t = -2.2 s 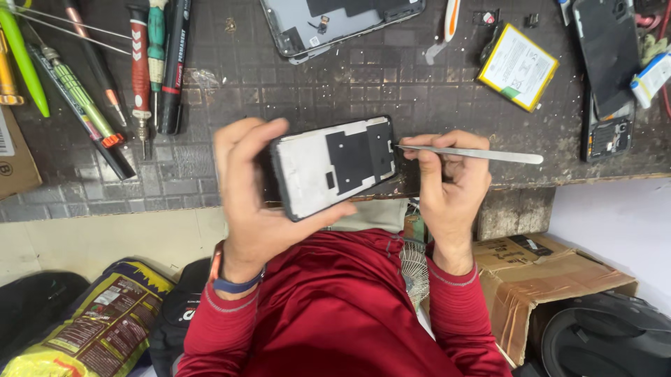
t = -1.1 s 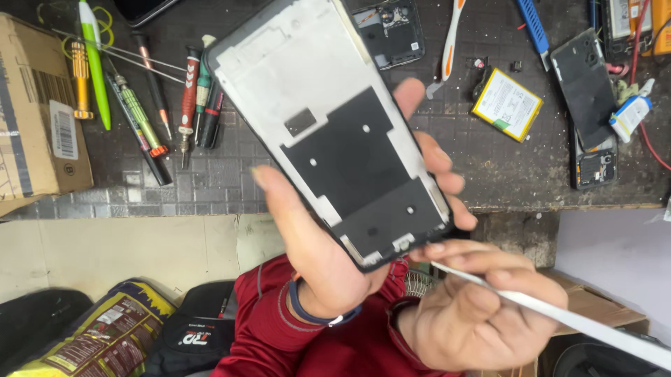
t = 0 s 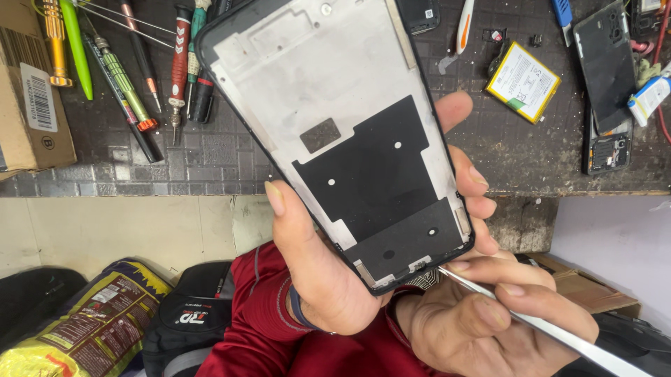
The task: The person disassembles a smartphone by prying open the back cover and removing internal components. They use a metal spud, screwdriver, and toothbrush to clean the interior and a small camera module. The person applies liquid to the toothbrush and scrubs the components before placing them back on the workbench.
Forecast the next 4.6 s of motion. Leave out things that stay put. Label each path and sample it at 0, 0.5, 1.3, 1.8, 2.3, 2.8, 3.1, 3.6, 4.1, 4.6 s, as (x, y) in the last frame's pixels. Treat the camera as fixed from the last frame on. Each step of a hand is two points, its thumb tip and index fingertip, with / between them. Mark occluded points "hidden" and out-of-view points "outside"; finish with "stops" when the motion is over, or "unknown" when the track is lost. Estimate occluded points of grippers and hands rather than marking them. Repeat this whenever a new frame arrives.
smartphone mid-frame: (341, 141) (275, 129) (265, 110) (270, 107) (283, 98) (294, 106) (314, 139) (325, 144) (336, 144) (336, 143)
metal tweezers: (540, 323) (536, 246) hidden hidden hidden hidden hidden hidden hidden hidden
blue utility knife: (563, 15) (563, 15) hidden hidden hidden (608, 183) (529, 240) (498, 252) (495, 244) (490, 244)
left hand: (253, 192)/(439, 122) (188, 190)/(358, 98) (199, 166)/(338, 90) (208, 156)/(340, 82) (218, 146)/(347, 74) (228, 144)/(360, 93) (245, 160)/(375, 126) (253, 153)/(385, 140) (267, 144)/(391, 140) (271, 143)/(389, 140)
right hand: (505, 289)/(508, 283) (486, 214)/(489, 209) outside outside outside (510, 173)/(524, 185) (431, 244)/(462, 223) (434, 255)/(477, 229) (431, 249)/(472, 221) (427, 244)/(469, 218)

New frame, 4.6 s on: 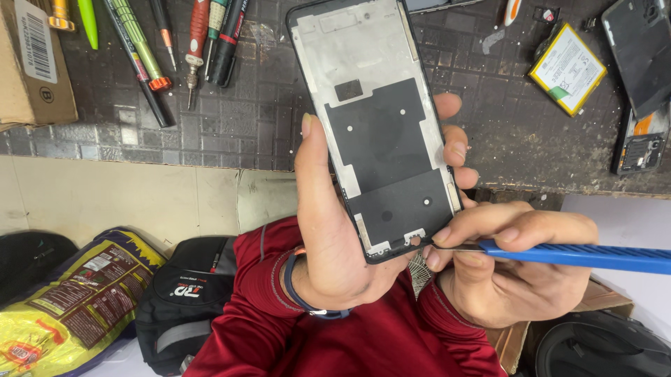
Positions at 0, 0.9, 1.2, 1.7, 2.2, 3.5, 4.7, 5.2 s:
smartphone mid-frame: (375, 124) (386, 129) (386, 129) (382, 126) (386, 128) (385, 129) (303, 101) (333, 88)
blue utility knife: (571, 256) (579, 264) (579, 264) (576, 281) (573, 272) (564, 275) (557, 30) hidden
left hand: (299, 118)/(437, 124) (309, 118)/(449, 131) (309, 118)/(447, 131) (307, 120)/(446, 129) (305, 118)/(451, 131) (304, 123)/(449, 130) (214, 120)/(373, 84) (249, 106)/(399, 76)
right hand: (473, 245)/(521, 219) (485, 246)/(527, 231) (475, 239)/(527, 231) (467, 248)/(518, 237) (480, 243)/(525, 236) (471, 248)/(522, 236) (574, 45)/(589, 25) outside

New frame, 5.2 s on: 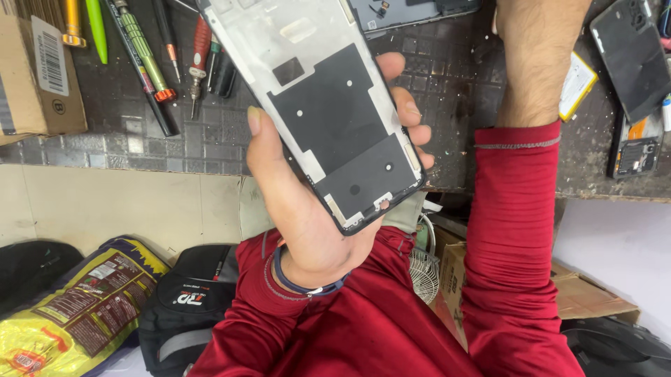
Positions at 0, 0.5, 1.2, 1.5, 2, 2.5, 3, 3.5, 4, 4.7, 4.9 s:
smartphone mid-frame: (320, 96) (320, 97) (331, 109) (334, 113) (336, 110) (360, 109) (233, 90) (419, 137) (426, 144) (363, 175) (346, 181)
white and orange toothbrush: hidden hidden (399, 228) (434, 214) (403, 229) (439, 253) (400, 236) (539, 238) (514, 211) (426, 179) (442, 169)
left hand: (242, 113)/(383, 85) (238, 118)/(390, 83) (251, 125)/(408, 102) (253, 139)/(411, 108) (258, 138)/(414, 105) (298, 150)/(432, 106) (218, 154)/(325, 67) (436, 174)/(412, 110) (419, 178)/(420, 146) (373, 187)/(350, 131) (346, 183)/(338, 143)
right hand: outside outside (400, 237)/(409, 210) (407, 228)/(420, 200) (400, 243)/(404, 217) (420, 263)/(422, 233) (388, 251)/(392, 240) (458, 232)/(499, 205) (472, 212)/(477, 182) (421, 178)/(402, 175) (426, 176)/(426, 144)

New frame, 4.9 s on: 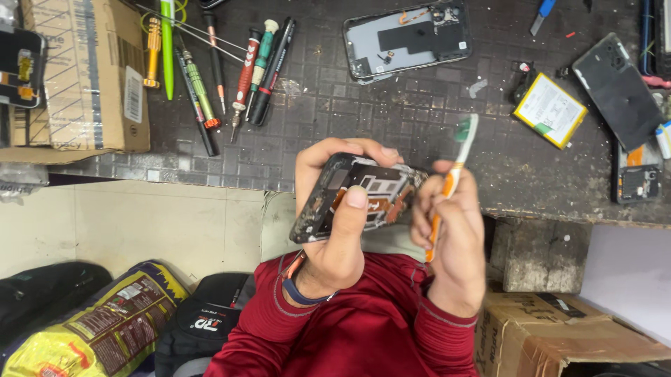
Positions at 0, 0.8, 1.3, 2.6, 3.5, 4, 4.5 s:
smartphone mid-frame: (362, 196) (407, 250) (408, 249) (342, 240) (302, 206) (328, 216) (367, 214)
white and orange toothbrush: (450, 185) (433, 147) (429, 148) (299, 94) (278, 76) stops
left hand: (361, 190)/(354, 156) (434, 277)/(428, 224) (429, 277)/(424, 225) (379, 254)/(349, 212) (324, 197)/(296, 184) (359, 205)/(342, 189) (398, 198)/(395, 183)
right hand: (438, 197)/(437, 168) (426, 162)/(427, 135) (421, 162)/(424, 137) (323, 154)/(308, 96) (334, 116)/(325, 88) unknown

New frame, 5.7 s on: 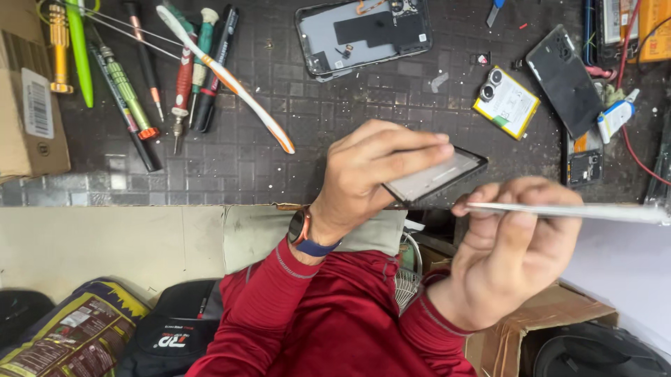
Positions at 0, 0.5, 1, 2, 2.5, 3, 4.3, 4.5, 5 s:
smartphone mid-frame: (419, 168) (411, 175) (412, 175) (404, 173) (399, 174) (396, 174) (398, 172) (398, 170) (390, 169)
metal tweezers: (566, 210) (561, 246) (563, 248) (472, 303) (395, 292) (553, 234) (477, 303) (477, 299) (541, 142)
left hand: (426, 178)/(445, 148) (432, 197)/(454, 172) (433, 196)/(455, 172) (420, 189)/(436, 163) (413, 186)/(426, 159) (408, 182)/(424, 160) (416, 184)/(429, 159) (414, 182)/(428, 157) (412, 172)/(418, 151)
right hand: (524, 206)/(526, 201) (507, 230)/(518, 223) (502, 226)/(512, 220) (444, 217)/(455, 224) (402, 218)/(402, 229) (492, 227)/(501, 202) (435, 216)/(449, 206) (434, 230)/(446, 201) (522, 147)/(515, 121)

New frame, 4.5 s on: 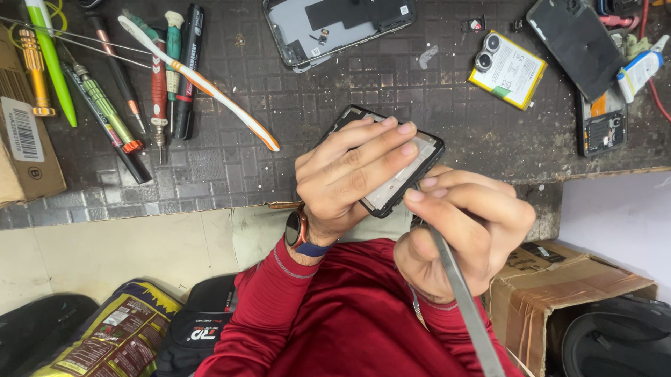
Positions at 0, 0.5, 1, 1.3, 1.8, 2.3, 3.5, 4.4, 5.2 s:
metal tweezers: (461, 293) (539, 114) (472, 63) (485, 71) (548, 199) (537, 185) (497, 125) (537, 195) (556, 203)
left hand: (400, 170)/(410, 144) (398, 159)/(399, 138) (400, 159)/(398, 138) (399, 160)/(401, 137) (400, 163)/(403, 138) (398, 164)/(402, 140) (394, 154)/(392, 135) (401, 158)/(396, 136) (398, 162)/(400, 138)
right hand: (414, 222)/(427, 190) (516, 122)/(509, 93) (479, 85)/(477, 68) (506, 115)/(483, 108) (495, 205)/(510, 182) (483, 195)/(490, 174) (465, 138)/(455, 120) (466, 197)/(477, 178) (453, 193)/(470, 181)

